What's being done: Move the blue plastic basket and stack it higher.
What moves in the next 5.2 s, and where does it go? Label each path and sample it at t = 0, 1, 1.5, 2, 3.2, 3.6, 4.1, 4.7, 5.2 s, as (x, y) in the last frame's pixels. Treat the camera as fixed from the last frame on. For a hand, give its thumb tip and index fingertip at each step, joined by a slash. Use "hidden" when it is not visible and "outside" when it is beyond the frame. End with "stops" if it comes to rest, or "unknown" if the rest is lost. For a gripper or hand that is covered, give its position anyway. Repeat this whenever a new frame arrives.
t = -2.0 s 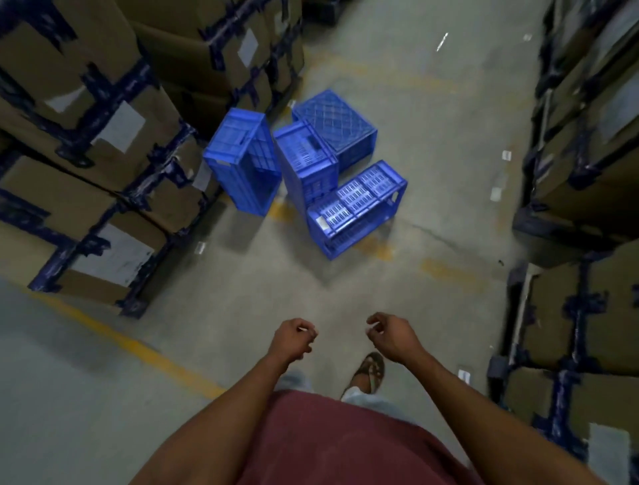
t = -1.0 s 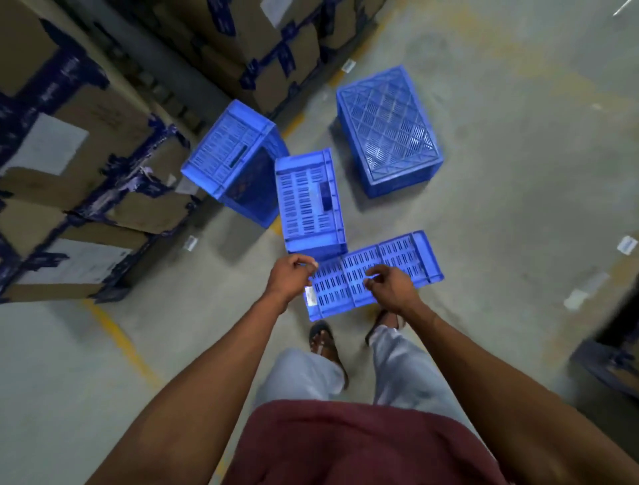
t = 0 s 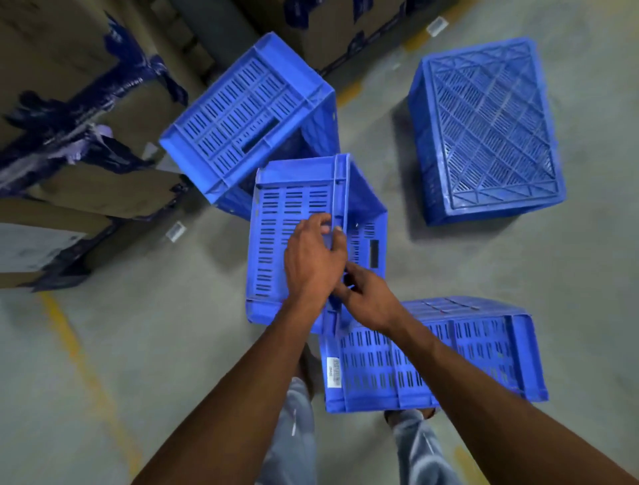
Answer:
blue plastic basket with solid bottom: (315, 240) (297, 235) (293, 231) (242, 235) outside outside outside outside outside
left hand: (341, 229)/(328, 217) (311, 222)/(286, 215) (297, 192)/(265, 189) unknown
right hand: (335, 286)/(334, 286) (358, 263)/(366, 267) (377, 267)/(378, 269) (387, 279)/(391, 278) unknown

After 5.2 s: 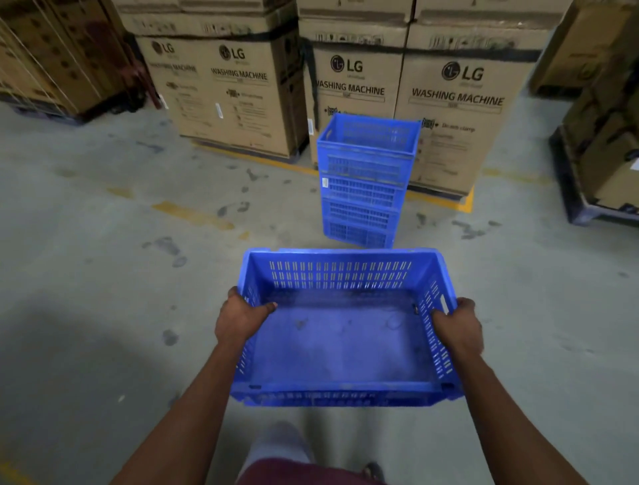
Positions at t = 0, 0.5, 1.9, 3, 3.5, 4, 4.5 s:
blue plastic basket with solid bottom: (345, 328) (325, 165) (363, 95) (369, 90) (371, 89) (372, 98) (367, 94)
left hand: (276, 305)/(242, 297) (284, 143)/(257, 133) (330, 95)/(327, 92) (347, 106)/(342, 108) (356, 93)/(343, 108) (330, 98)/(324, 83) (325, 101)/(321, 96)
right hand: (436, 313)/(456, 308) (391, 153)/(402, 152) (396, 102)/(406, 99) (402, 99)/(405, 104) (391, 105)/(400, 113) (407, 106)/(420, 99) (416, 92)/(418, 79)

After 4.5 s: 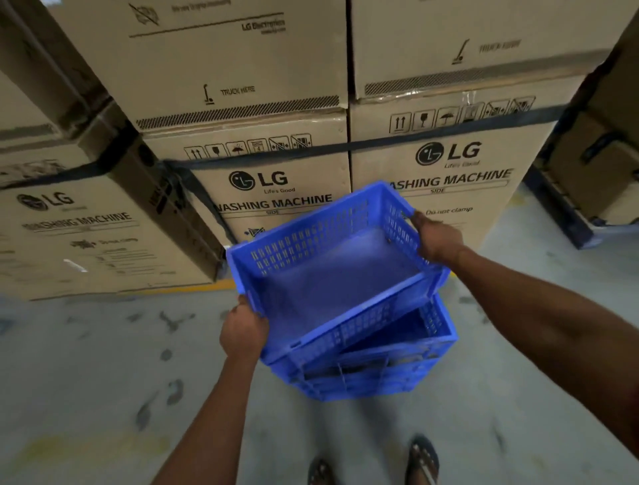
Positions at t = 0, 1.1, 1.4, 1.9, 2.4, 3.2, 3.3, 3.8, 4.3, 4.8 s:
blue plastic basket with solid bottom: (335, 278) (345, 273) (352, 270) (346, 273) (346, 281) (335, 286) (335, 287) (349, 289) stops
left hand: (257, 321)/(244, 305) (284, 291)/(252, 262) (315, 287)/(280, 261) (295, 288)/(272, 277) (282, 316)/(262, 307) (279, 314)/(252, 310) (277, 316)/(248, 307) (295, 329)/(274, 310) (301, 320)/(282, 308) (320, 317)/(300, 303)
right hand: (426, 250)/(414, 217) (452, 274)/(448, 243) (458, 270)/(454, 240) (443, 284)/(449, 247) (448, 273)/(445, 247) (434, 287)/(433, 267) (429, 292)/(430, 274) (453, 287)/(448, 274) (450, 297)/(446, 286) (415, 295)/(417, 295)

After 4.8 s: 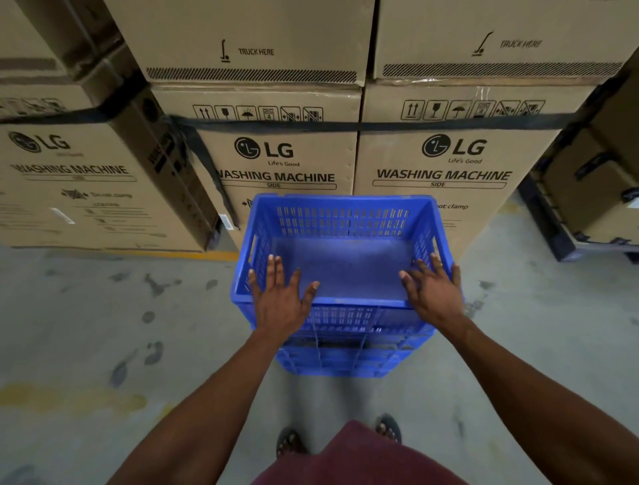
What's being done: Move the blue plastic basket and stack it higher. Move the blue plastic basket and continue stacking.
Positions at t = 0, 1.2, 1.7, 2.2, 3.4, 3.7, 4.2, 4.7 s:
left hand: (314, 283)/(296, 270) (310, 288)/(290, 268) (317, 336)/(318, 320) outside unknown
right hand: (407, 274)/(408, 276) (390, 294)/(394, 291) (390, 355)/(399, 342) outside unknown

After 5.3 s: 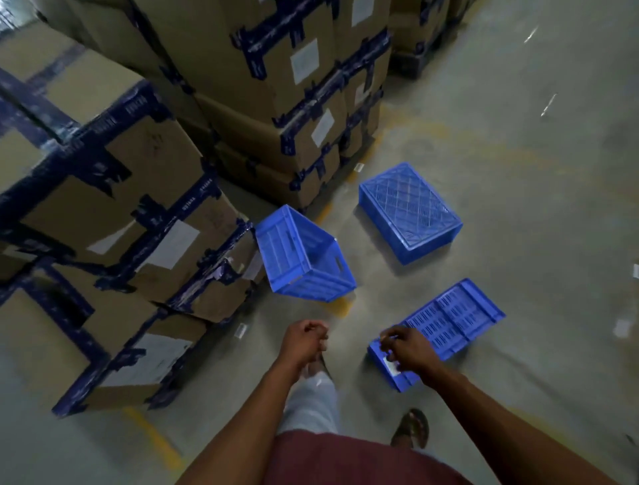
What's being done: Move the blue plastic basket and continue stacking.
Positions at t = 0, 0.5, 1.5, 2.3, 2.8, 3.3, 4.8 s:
blue plastic basket with lattice bottom: (304, 256) (304, 256) (291, 259) (317, 212) (319, 265) outside hidden
left hand: (322, 332)/(327, 331) (290, 240)/(289, 244) (327, 237)/(307, 228) (317, 196)/(300, 190) (281, 277)/(261, 278) outside unknown
right hand: (390, 346)/(382, 345) (346, 267)/(344, 269) (334, 264)/(341, 262) (378, 227)/(378, 224) (364, 232)/(378, 227) (241, 416)/(236, 383) unknown

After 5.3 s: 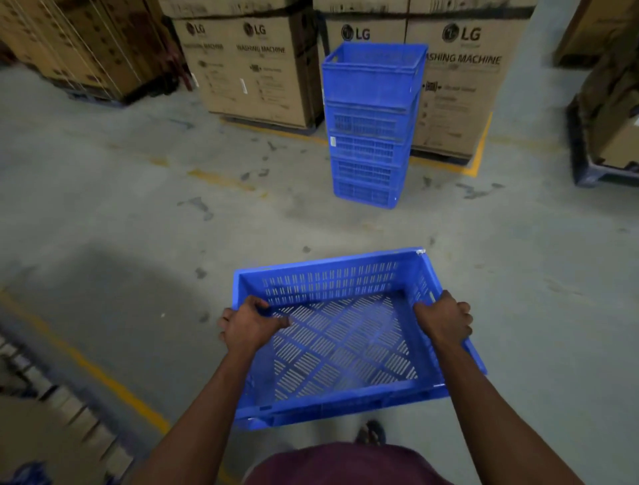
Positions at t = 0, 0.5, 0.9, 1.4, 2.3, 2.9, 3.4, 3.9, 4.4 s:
blue plastic basket with lattice bottom: (349, 338) (319, 186) (329, 82) outside (372, 18) (369, 4) (366, 8) (369, 12) (371, 18)
left hand: (293, 318)/(264, 310) (281, 160)/(263, 162) (289, 43)/(276, 49) outside (350, 2)/(344, 6) (351, 4)/(342, 17) (347, 10)/(343, 17) (351, 0)/(344, 10) (337, 9)/(334, 2)
right hand: (418, 308)/(437, 307) (377, 169)/(392, 169) (388, 59)/(399, 60) outside (402, 3)/outside (390, 6)/(403, 21) (380, 17)/(390, 23) (396, 3)/(410, 14) (402, 19)/(413, 15)

